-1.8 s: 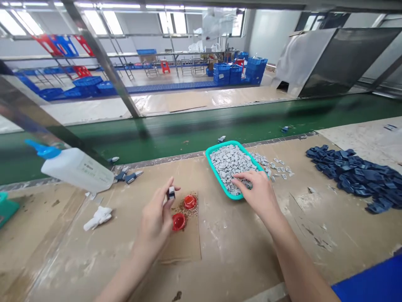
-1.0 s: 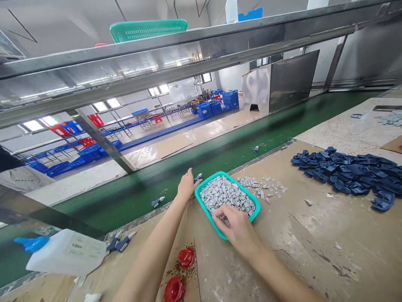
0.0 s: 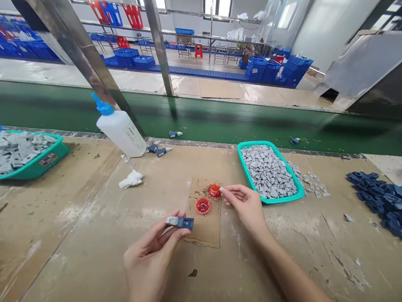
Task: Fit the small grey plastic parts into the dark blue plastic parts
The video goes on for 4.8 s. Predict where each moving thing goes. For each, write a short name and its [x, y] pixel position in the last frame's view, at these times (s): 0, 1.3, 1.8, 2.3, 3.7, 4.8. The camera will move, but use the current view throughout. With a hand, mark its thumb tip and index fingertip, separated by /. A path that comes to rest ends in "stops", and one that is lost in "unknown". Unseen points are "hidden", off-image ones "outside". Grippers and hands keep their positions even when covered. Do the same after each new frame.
dark blue plastic part with grey tip: [180, 222] [226, 218] [245, 207] [213, 131] [161, 128] [161, 128]
dark blue plastic part with grey tip: [295, 141] [295, 141] [295, 141] [295, 141] [194, 188] [203, 211]
small grey plastic part: [222, 190] [224, 220] hidden hidden hidden hidden
small grey plastic part: hidden hidden hidden hidden [234, 192] [223, 197]
left hand: [184, 227]/[176, 215] [216, 224]/[218, 209] [229, 218]/[229, 197] [201, 138]/[209, 129] [195, 194]/[184, 183] [207, 216]/[198, 208]
right hand: [223, 190]/[222, 190] [223, 220]/[225, 212] [237, 209]/[234, 211] [261, 178]/[259, 178] [237, 193]/[232, 191] [226, 198]/[227, 202]

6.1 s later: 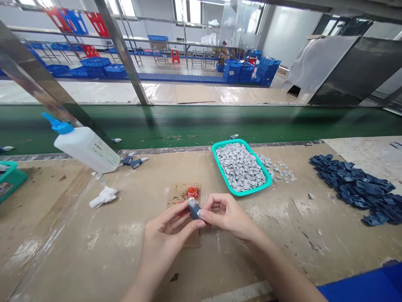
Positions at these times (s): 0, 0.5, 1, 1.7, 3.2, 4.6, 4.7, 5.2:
dark blue plastic part with grey tip: [194, 207] [184, 141] [124, 138] [124, 138] [124, 138] [124, 138] [124, 138] hidden
dark blue plastic part with grey tip: [234, 136] [234, 136] [234, 136] [165, 166] [161, 224] [188, 136] [188, 136] [180, 138]
small grey plastic part: hidden hidden hidden [214, 190] [185, 217] hidden hidden hidden
left hand: [201, 221]/[195, 205] [175, 149]/[182, 142] [213, 134]/[209, 130] [167, 172]/[163, 162] [181, 225]/[173, 221] [179, 141]/[181, 132] [180, 141]/[183, 132] [173, 142]/[174, 138]
right hand: [198, 215]/[205, 217] [229, 168]/[227, 163] [234, 164]/[234, 163] [216, 189]/[213, 192] [185, 219]/[190, 218] [241, 173]/[237, 176] stops

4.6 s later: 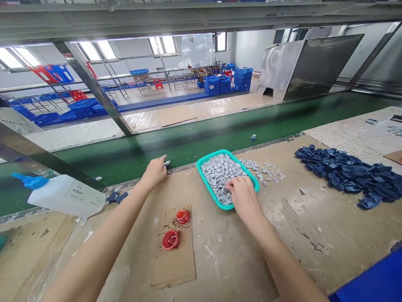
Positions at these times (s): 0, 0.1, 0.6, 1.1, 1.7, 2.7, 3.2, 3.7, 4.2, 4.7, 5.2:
dark blue plastic part with grey tip: [166, 164] [165, 164] [155, 169] [123, 184] [123, 184] [123, 184] [123, 184] hidden hidden hidden hidden
dark blue plastic part with grey tip: [253, 138] [253, 138] [253, 138] [253, 138] [253, 138] [253, 138] [253, 138] [253, 138] [169, 168] [148, 267] [167, 260]
small grey plastic part: hidden hidden hidden hidden [213, 195] [181, 220] [180, 221] [180, 222] [194, 209] [176, 252] [181, 255]
left hand: [166, 167]/[166, 157] [166, 166]/[168, 156] [159, 170]/[160, 164] [155, 193]/[157, 186] [157, 194]/[160, 195] [155, 192]/[155, 200] [156, 192]/[154, 199] [190, 157]/[186, 155] [175, 170]/[175, 165] [164, 263]/[157, 254] [177, 261]/[171, 251]
right hand: [229, 186]/[226, 190] [227, 188]/[225, 191] [230, 189]/[227, 190] [234, 185]/[231, 187] [212, 197]/[211, 188] [180, 222]/[184, 220] [180, 223]/[184, 223] [179, 222]/[185, 224] [193, 209]/[197, 213] [177, 254]/[183, 253] [180, 257]/[188, 251]

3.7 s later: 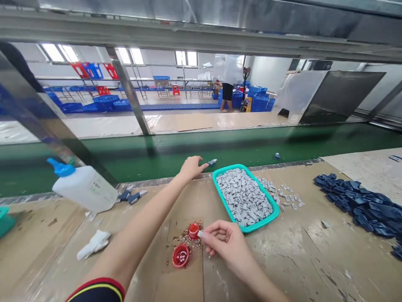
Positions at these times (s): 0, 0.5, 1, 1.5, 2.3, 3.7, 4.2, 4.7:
dark blue plastic part with grey tip: [212, 162] [193, 174] [180, 281] [199, 278] [176, 196] hidden [150, 184] [150, 184]
dark blue plastic part with grey tip: [277, 155] [277, 155] [277, 155] [277, 155] [277, 155] [213, 163] [138, 300] [157, 292]
small grey plastic part: [200, 234] [218, 223] [203, 270] [208, 275] hidden hidden hidden hidden
small grey plastic part: hidden hidden hidden hidden hidden [230, 215] [201, 229] [200, 232]
left hand: [208, 165]/[203, 162] [196, 177]/[195, 171] [187, 280]/[179, 268] [202, 281]/[196, 268] [177, 203]/[180, 187] [209, 166]/[205, 160] [150, 284]/[138, 276] [173, 280]/[162, 275]
right hand: [201, 234]/[204, 237] [219, 223]/[219, 228] [206, 274]/[208, 272] [209, 278]/[213, 271] [246, 209]/[244, 207] [231, 218]/[230, 220] [201, 229]/[204, 232] [200, 232]/[203, 235]

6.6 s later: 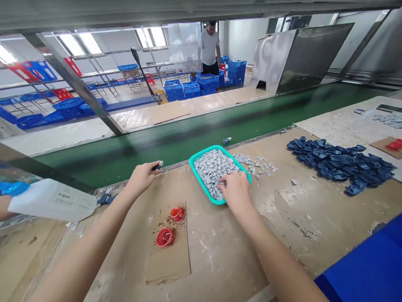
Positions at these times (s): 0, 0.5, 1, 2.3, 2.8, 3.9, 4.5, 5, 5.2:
dark blue plastic part with grey tip: [157, 166] [145, 169] [133, 171] [133, 171] [133, 171] [133, 171] hidden hidden hidden
dark blue plastic part with grey tip: [227, 140] [227, 140] [213, 138] [100, 289] [116, 276] [151, 225] [152, 196] [140, 185] [136, 176]
small grey plastic part: hidden hidden hidden [176, 219] [169, 234] [175, 223] hidden hidden hidden
left hand: [159, 171]/[163, 165] [198, 141]/[198, 137] [211, 142]/[209, 141] [136, 276]/[131, 263] [158, 260]/[151, 248] [176, 228]/[174, 204] [169, 197]/[169, 185] [152, 185]/[150, 177] [149, 177]/[147, 167]
right hand: [220, 185]/[222, 184] [218, 185]/[205, 179] [197, 199]/[189, 204] [172, 220]/[180, 220] [168, 234]/[175, 235] [181, 217]/[184, 216] [215, 179]/[214, 180] [185, 209]/[184, 203] [181, 211]/[183, 212]

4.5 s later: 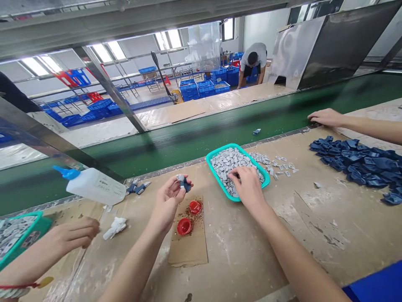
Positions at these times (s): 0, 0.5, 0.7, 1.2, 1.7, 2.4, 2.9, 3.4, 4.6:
dark blue plastic part with grey tip: [183, 182] [165, 174] [161, 166] [148, 165] [148, 165] [148, 165] [148, 165] [148, 165] hidden
dark blue plastic part with grey tip: [257, 132] [257, 132] [257, 132] [257, 132] [257, 132] [220, 119] [169, 221] [181, 232] [147, 164]
small grey plastic part: hidden [202, 198] [199, 201] [195, 207] [196, 205] [211, 189] [199, 219] [194, 230] hidden
left hand: [189, 187]/[188, 177] [172, 176]/[170, 169] [169, 169]/[167, 160] [168, 182]/[170, 177] [178, 164]/[180, 160] [217, 142]/[215, 138] [185, 228]/[168, 213] [196, 236]/[188, 225] [166, 167]/[165, 159]
right hand: [231, 174]/[230, 175] [203, 200]/[202, 194] [200, 201]/[200, 202] [194, 206]/[197, 208] [195, 205]/[199, 207] [213, 190]/[211, 192] [200, 218]/[202, 218] [194, 232]/[198, 230] [236, 185]/[237, 181]

